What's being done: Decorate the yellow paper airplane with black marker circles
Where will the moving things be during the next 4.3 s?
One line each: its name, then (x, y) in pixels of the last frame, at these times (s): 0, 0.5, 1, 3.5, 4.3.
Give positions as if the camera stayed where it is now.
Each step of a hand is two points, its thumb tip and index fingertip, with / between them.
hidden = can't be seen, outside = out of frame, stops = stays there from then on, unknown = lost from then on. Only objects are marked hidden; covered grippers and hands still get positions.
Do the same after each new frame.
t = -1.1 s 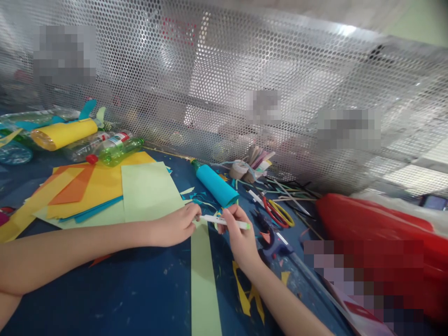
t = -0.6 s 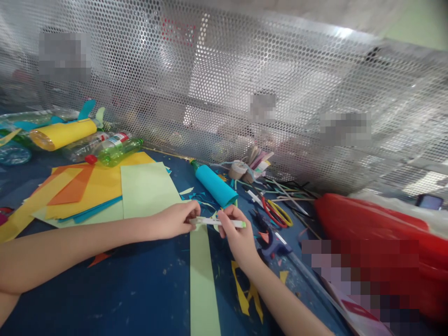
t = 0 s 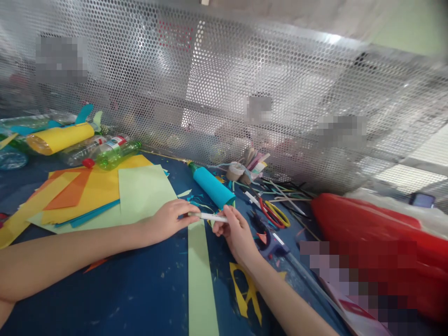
white marker with green end: (214, 217) (212, 220) (265, 189) (264, 226) (264, 226)
light green paper strip: (201, 281) (201, 281) (201, 281) (209, 267) (198, 257)
red and yellow scissors: (272, 213) (272, 213) hidden (246, 188) (221, 216)
left hand: (199, 216)/(199, 215) (200, 220)/(202, 219) (200, 225)/(195, 208) (202, 210)/(198, 196) (198, 204)/(195, 195)
right hand: (224, 205)/(219, 216) (219, 206)/(217, 219) (258, 195)/(258, 192) (247, 163)/(236, 180) (210, 204)/(206, 202)

